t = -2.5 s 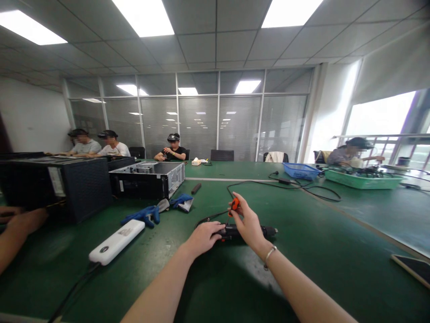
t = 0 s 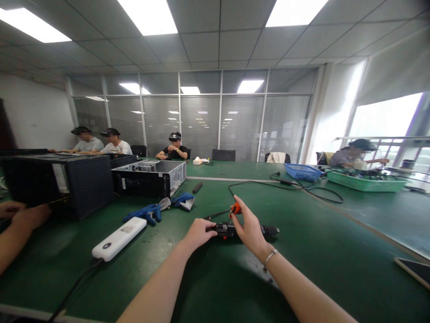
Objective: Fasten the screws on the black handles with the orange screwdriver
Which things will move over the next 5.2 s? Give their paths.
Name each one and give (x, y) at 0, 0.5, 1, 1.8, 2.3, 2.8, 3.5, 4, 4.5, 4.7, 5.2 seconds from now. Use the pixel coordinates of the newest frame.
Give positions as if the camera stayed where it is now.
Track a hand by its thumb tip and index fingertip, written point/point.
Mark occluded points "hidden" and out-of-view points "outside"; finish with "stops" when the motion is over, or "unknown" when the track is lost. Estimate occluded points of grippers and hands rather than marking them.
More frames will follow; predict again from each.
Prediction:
orange-handled screwdriver: (236, 210) (234, 216) (234, 217) (229, 219) (231, 220) (233, 217) (230, 216) (223, 216) stops
black corded electric driver: (241, 231) (244, 233) (245, 232) (243, 233) (243, 234) (244, 234) (244, 234) (251, 233) stops
right hand: (235, 215)/(235, 197) (234, 222)/(232, 208) (233, 221)/(233, 208) (229, 225)/(229, 209) (230, 225)/(230, 209) (231, 223)/(234, 207) (229, 222)/(230, 206) (224, 222)/(220, 205) (223, 224)/(217, 208) stops

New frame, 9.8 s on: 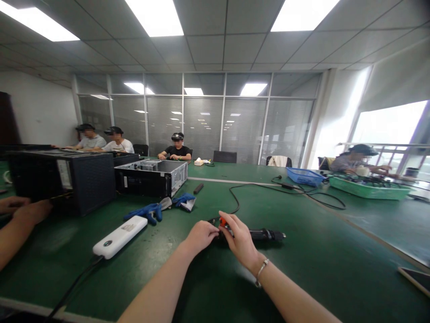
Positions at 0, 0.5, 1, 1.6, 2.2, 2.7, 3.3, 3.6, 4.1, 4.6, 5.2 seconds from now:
orange-handled screwdriver: (223, 222) (225, 220) (217, 251) (234, 273) stops
black corded electric driver: (252, 235) (252, 235) (251, 234) (250, 233) (257, 227) (315, 226) (322, 226) (325, 238) stops
black handle shell: (224, 235) (224, 234) (230, 232) (238, 230) (245, 225) (308, 220) (310, 216) (291, 212) (280, 221) (240, 228) (233, 245)
right hand: (225, 227)/(219, 213) (226, 227)/(223, 210) (221, 259)/(210, 238) (242, 239)/(235, 224) (257, 233)/(252, 225) (317, 231)/(322, 238) (323, 225)/(329, 232) (301, 222)/(304, 222) (290, 231)/(291, 231) (255, 237)/(251, 229) (247, 240)/(244, 233)

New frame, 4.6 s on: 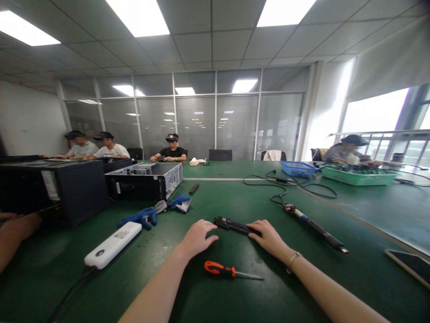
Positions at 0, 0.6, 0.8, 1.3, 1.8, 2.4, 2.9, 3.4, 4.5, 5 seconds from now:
black corded electric driver: (316, 229) (316, 229) (316, 229) (305, 224) (244, 227) (231, 233) stops
black handle shell: (235, 226) (228, 244) (229, 245) (229, 245) (229, 247) (223, 245) (222, 236) (217, 227) stops
left hand: (218, 238)/(219, 229) (217, 249)/(216, 238) (217, 249)/(216, 239) (217, 250)/(216, 239) (219, 252)/(217, 242) (217, 252)/(214, 244) (218, 242)/(218, 234) (212, 237)/(212, 219) (211, 237)/(212, 220) (205, 238)/(208, 222)
right hand: (250, 234)/(246, 226) (242, 238)/(238, 231) (275, 216)/(278, 208) (306, 230)/(308, 231) (247, 232)/(241, 221) (228, 239)/(223, 228) (232, 244)/(225, 233) (228, 234)/(223, 224) (233, 236)/(228, 224) (229, 236)/(223, 224)

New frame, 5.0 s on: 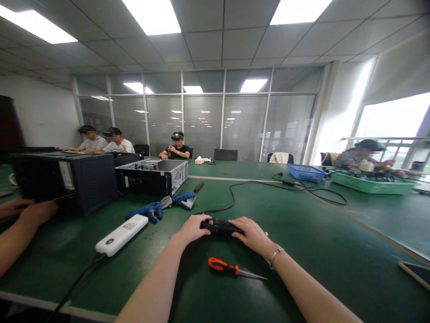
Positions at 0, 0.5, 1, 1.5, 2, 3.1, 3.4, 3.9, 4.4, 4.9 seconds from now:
orange-handled screwdriver: (233, 269) (233, 269) (233, 269) (221, 263) (245, 212) (239, 220) (238, 220) (239, 220) (239, 221) (235, 224)
left hand: (209, 235)/(212, 219) (211, 234)/(213, 222) (213, 232)/(215, 221) (213, 231)/(217, 219) (221, 229)/(225, 222) (219, 235)/(227, 228) (219, 234)/(227, 229) (218, 234)/(225, 228) (218, 234)/(223, 220) (217, 235)/(222, 224)
right hand: (233, 234)/(228, 222) (236, 238)/(232, 225) (236, 234)/(233, 224) (219, 278)/(214, 263) (244, 216)/(249, 200) (240, 224)/(241, 212) (240, 225)/(241, 212) (240, 225)/(241, 214) (239, 226)/(241, 215) (235, 229)/(237, 217)

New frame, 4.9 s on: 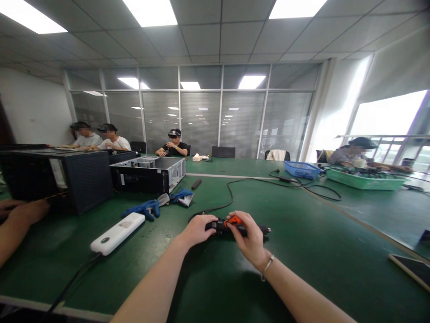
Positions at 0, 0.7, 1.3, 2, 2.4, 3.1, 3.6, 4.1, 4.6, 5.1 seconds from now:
orange-handled screwdriver: (232, 221) (223, 224) (220, 228) (220, 227) (221, 228) (219, 227) (219, 229) (225, 224) (237, 215) (239, 210)
black corded electric driver: (238, 230) (251, 229) (251, 229) (251, 229) (253, 229) (250, 229) (250, 228) (255, 230) (236, 231) (237, 231)
black handle shell: (222, 226) (218, 225) (214, 225) (214, 226) (213, 226) (214, 225) (213, 226) (219, 228) (227, 229) (228, 230)
right hand: (233, 226)/(235, 214) (227, 229)/(219, 217) (226, 232)/(215, 219) (223, 232)/(213, 219) (220, 236)/(215, 222) (225, 233)/(215, 218) (222, 235)/(213, 221) (226, 228)/(220, 214) (237, 223)/(243, 206) (238, 215)/(244, 199)

